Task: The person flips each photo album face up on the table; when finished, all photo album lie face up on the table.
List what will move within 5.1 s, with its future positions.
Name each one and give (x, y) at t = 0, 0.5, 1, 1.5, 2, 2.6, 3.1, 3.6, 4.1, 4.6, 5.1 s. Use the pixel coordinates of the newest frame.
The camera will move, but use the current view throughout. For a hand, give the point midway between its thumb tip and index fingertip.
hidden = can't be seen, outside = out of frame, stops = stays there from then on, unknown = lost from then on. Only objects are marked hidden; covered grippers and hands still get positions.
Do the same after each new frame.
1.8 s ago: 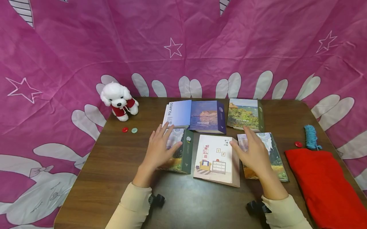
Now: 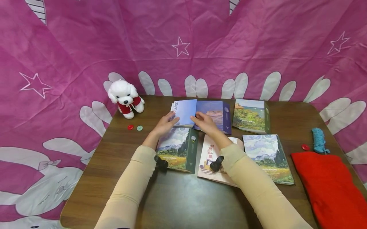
small blue Polaroid photo album: (184, 113) (187, 107) (191, 107) (185, 107) (180, 112) stops
left hand: (176, 115) (181, 112) (184, 108) (176, 107) (168, 109) (174, 107) (189, 109) (204, 115) (210, 117) unknown
right hand: (191, 114) (194, 107) (195, 105) (184, 110) (189, 111) (204, 108) (222, 104) (224, 111) (225, 114) (229, 114) (230, 112)

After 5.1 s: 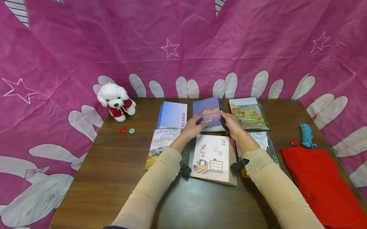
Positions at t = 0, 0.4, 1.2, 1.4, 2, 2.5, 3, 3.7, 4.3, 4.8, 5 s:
purple seascape photo album: (208, 114) (213, 113) (215, 110) (209, 109) (207, 111) (211, 116) (209, 117) stops
left hand: (203, 118) (208, 115) (209, 110) (204, 107) (198, 108) (196, 113) (193, 112) (209, 105) (238, 115) (241, 120) (240, 121)
right hand: (221, 112) (226, 110) (220, 105) (214, 109) (212, 116) (218, 116) (218, 115) (241, 106) (259, 111) (260, 114) (262, 115)

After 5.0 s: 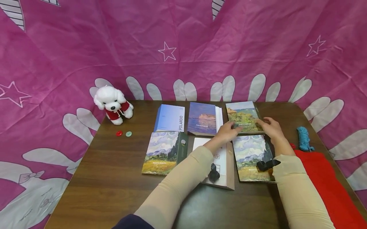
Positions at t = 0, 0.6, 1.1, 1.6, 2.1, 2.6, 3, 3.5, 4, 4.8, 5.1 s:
olive green hillside painting photo album: (244, 118) (245, 116) (249, 111) (245, 110) (232, 110) (241, 114) (244, 119) stops
left hand: (237, 123) (241, 122) (245, 119) (238, 111) (231, 105) (233, 111) (232, 116) (223, 116) (215, 122) (183, 137) (169, 140)
right hand: (260, 118) (259, 118) (260, 108) (252, 106) (241, 114) (250, 114) (255, 116) (252, 111) (233, 119) (202, 137) (191, 142)

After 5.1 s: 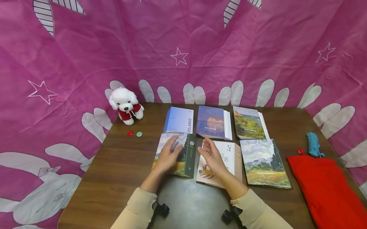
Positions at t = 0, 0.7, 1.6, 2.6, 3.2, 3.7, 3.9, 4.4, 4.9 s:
dark green wheat field painting photo album: (174, 155) (177, 155) (187, 149) (176, 144) (170, 147) (173, 152) (173, 154) stops
left hand: (179, 140) (165, 148) (179, 147) (170, 136) (158, 139) (157, 145) (156, 147) (153, 143) (170, 136)
right hand: (200, 143) (190, 148) (201, 140) (181, 141) (181, 145) (183, 148) (184, 148) (189, 145) (214, 138)

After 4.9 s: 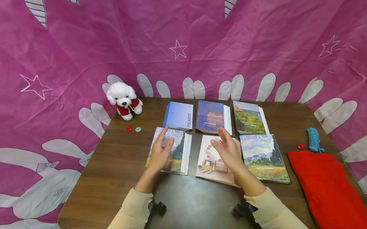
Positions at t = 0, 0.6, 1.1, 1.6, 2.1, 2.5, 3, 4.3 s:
cream photo album with room illustration: (219, 160) (219, 160) (216, 158) (218, 157) (222, 154) (228, 152) (229, 151) (219, 154)
left hand: (169, 132) (200, 151) (203, 152) (208, 151) (213, 150) (219, 151) (220, 149) (203, 147)
right hand: (213, 134) (229, 142) (232, 143) (234, 141) (237, 142) (239, 137) (235, 136) (225, 141)

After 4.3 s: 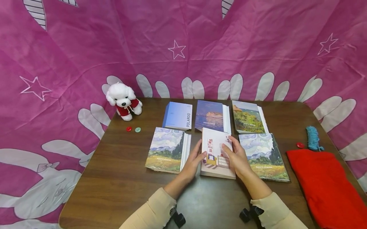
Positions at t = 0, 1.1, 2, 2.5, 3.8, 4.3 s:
dark green wheat field painting photo album: (263, 157) (263, 157) (262, 157) (263, 159) (267, 150) (255, 151)
left hand: (202, 146) (216, 136) (253, 158) (254, 163) (257, 146) (248, 142)
right hand: (224, 140) (239, 139) (272, 145) (277, 152) (274, 140) (264, 145)

